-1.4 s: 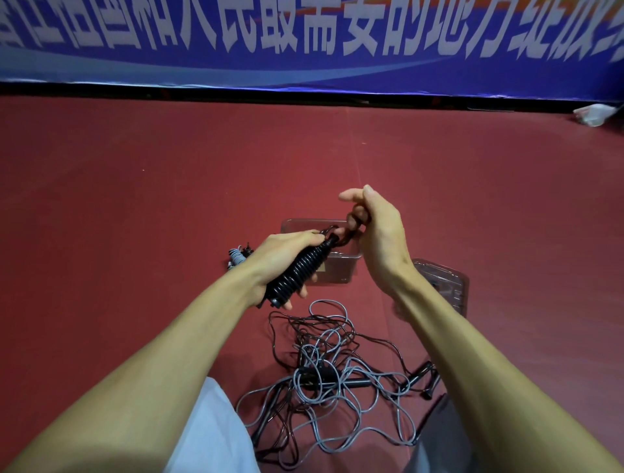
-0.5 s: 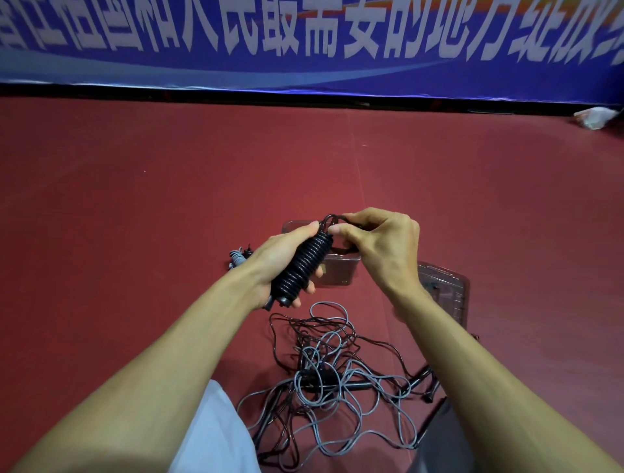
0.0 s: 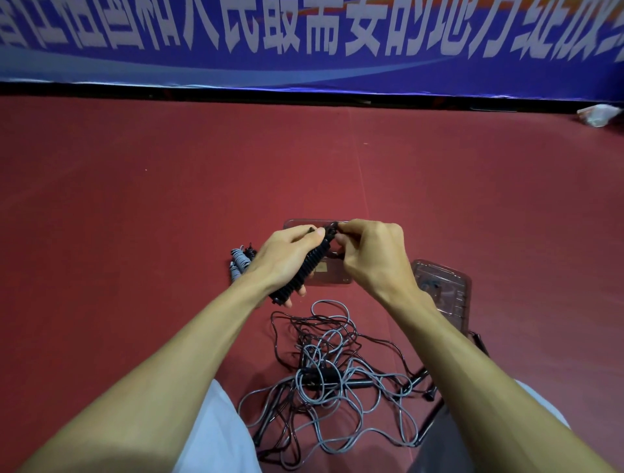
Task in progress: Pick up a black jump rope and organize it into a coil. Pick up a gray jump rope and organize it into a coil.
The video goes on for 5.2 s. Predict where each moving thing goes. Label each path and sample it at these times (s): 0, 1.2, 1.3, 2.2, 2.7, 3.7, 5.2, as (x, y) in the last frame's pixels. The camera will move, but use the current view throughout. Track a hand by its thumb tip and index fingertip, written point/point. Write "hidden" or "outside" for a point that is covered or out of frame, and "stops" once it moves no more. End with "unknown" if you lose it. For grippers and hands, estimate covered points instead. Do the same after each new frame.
coiled black jump rope: (307, 264) (324, 266) (323, 260) (251, 253) (232, 264) (205, 290) (205, 290)
left hand: (325, 228)/(333, 235) (345, 269)/(338, 260) (343, 266)/(333, 252) (259, 255)/(257, 253) (236, 273)/(232, 265) (318, 296)/(323, 296) (393, 335)/(401, 342)
right hand: (344, 233)/(334, 228) (370, 227)/(365, 235) (377, 225)/(369, 229) (285, 244)/(281, 237) (267, 268)/(263, 264) (343, 288)/(337, 292) (436, 350)/(444, 335)

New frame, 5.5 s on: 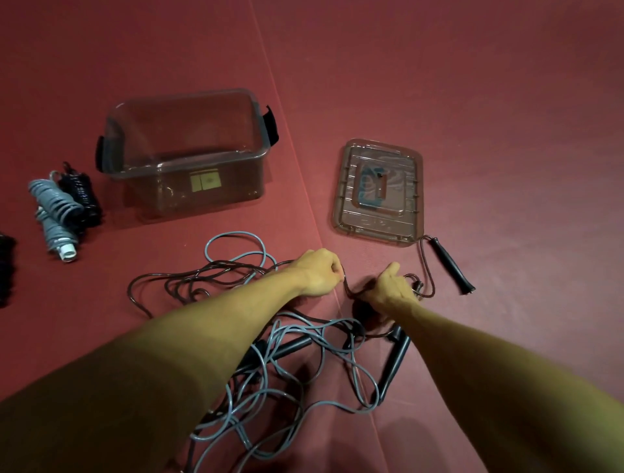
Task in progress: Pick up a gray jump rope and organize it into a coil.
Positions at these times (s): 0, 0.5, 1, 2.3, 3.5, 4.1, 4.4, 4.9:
gray jump rope with black handles: (365, 312) (361, 300) (303, 181) (68, 13) (140, 52) (45, 100) (34, 95) outside
left hand: (330, 273)/(343, 281) (309, 254)/(324, 259) (295, 209)/(289, 207) unknown
right hand: (359, 293)/(386, 281) (353, 286)/(358, 234) (264, 159)/(307, 134) unknown

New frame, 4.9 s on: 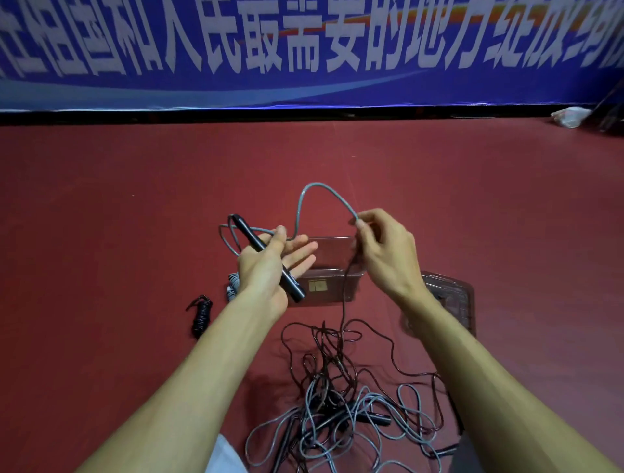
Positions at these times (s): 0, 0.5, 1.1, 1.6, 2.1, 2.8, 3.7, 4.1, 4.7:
gray jump rope with black handles: (283, 256) (356, 245) (298, 251) (290, 256) (360, 245) (318, 255) (339, 243) (340, 245) (296, 255)
left hand: (283, 229)/(289, 235) (372, 262)/(377, 274) (298, 210)/(311, 210) (281, 210)/(298, 216) (366, 268)/(367, 277) (323, 211)/(329, 219) (352, 258)/(366, 261) (357, 255)/(359, 259) (304, 217)/(304, 220)
right hand: (360, 221)/(351, 224) (422, 194)/(416, 195) (336, 287)/(330, 287) (347, 240)/(344, 240) (410, 193)/(411, 197) (352, 258)/(347, 273) (387, 204)/(382, 204) (389, 217)/(384, 232) (340, 312)/(343, 305)

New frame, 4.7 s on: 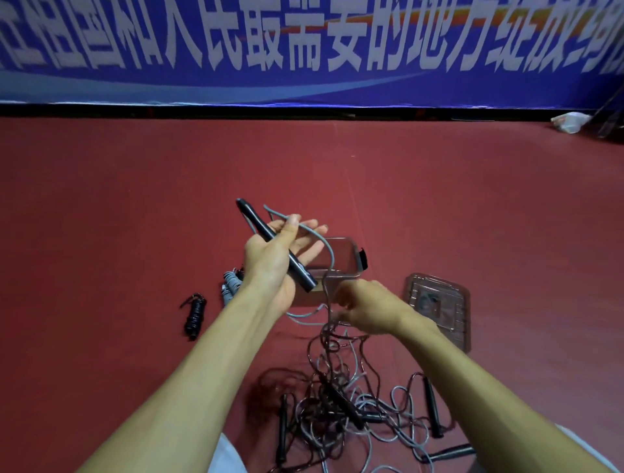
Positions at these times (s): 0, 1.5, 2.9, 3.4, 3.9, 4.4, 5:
gray jump rope with black handles: (291, 256) (335, 248) (293, 246) (340, 253) (286, 252) (305, 249) (332, 250)
left hand: (299, 217)/(299, 220) (344, 256)/(349, 259) (306, 225)/(320, 232) (352, 257)/(357, 264) (275, 203)/(284, 202) (313, 272)/(328, 258) (346, 246)/(350, 250)
right hand: (334, 314)/(337, 307) (383, 219)/(380, 228) (365, 216)/(366, 220) (406, 210)/(411, 212) (317, 286)/(317, 295) (367, 200)/(369, 200) (395, 224)/(397, 217)

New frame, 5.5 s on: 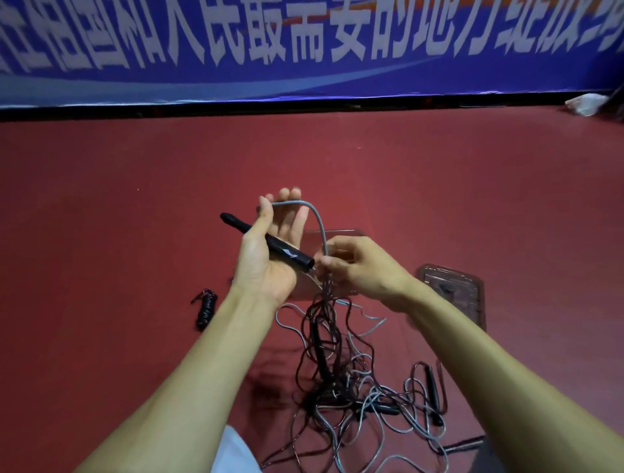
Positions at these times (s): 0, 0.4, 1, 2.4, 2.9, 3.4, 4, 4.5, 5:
gray jump rope with black handles: (283, 249) (285, 251) (343, 250) (299, 258) (313, 255) (332, 249) (347, 245) (313, 248) (320, 252)
left hand: (270, 195)/(280, 195) (292, 211)/(306, 211) (360, 247)/(359, 249) (306, 207)/(305, 218) (314, 202)/(317, 215) (341, 234)/(356, 235) (356, 252)/(361, 255) (321, 230)/(318, 236) (319, 212)/(321, 222)
right hand: (319, 260)/(315, 266) (351, 198)/(348, 195) (392, 202)/(383, 225) (361, 262)/(363, 272) (348, 255)/(345, 255) (366, 198)/(376, 206) (404, 196)/(400, 206) (342, 267)/(352, 276) (332, 250)/(340, 257)

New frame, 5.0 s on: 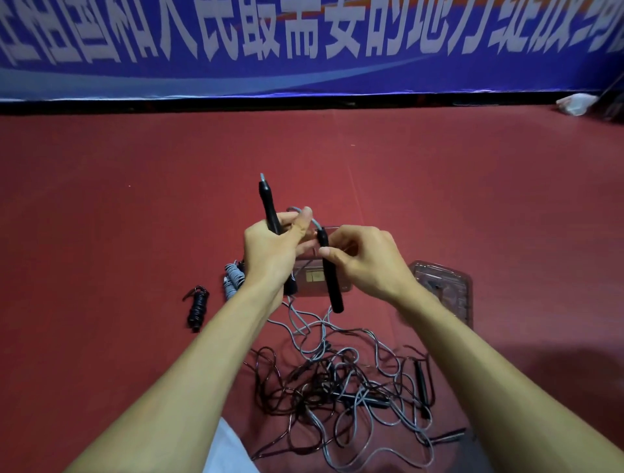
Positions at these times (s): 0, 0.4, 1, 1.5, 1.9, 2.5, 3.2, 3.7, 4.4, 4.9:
gray jump rope with black handles: (307, 249) (335, 235) (336, 252) (358, 239) (360, 226) (273, 216) (322, 256) (371, 268) (296, 249) (359, 279)
left hand: (306, 209)/(308, 219) (343, 245)/(347, 249) (327, 261)/(315, 270) (360, 274)/(356, 260) (353, 236)/(335, 257) (279, 194)/(283, 210) (320, 246)/(302, 276) (364, 256)/(335, 277) (280, 234)/(271, 255) (363, 296)/(328, 290)
right hand: (319, 247)/(327, 253) (338, 229)/(347, 234) (344, 223)/(355, 263) (382, 201)/(392, 217) (403, 175)/(408, 220) (314, 277)/(333, 301) (348, 264)/(377, 266) (374, 224)/(393, 231) (333, 261)/(335, 270) (356, 245)/(373, 228)

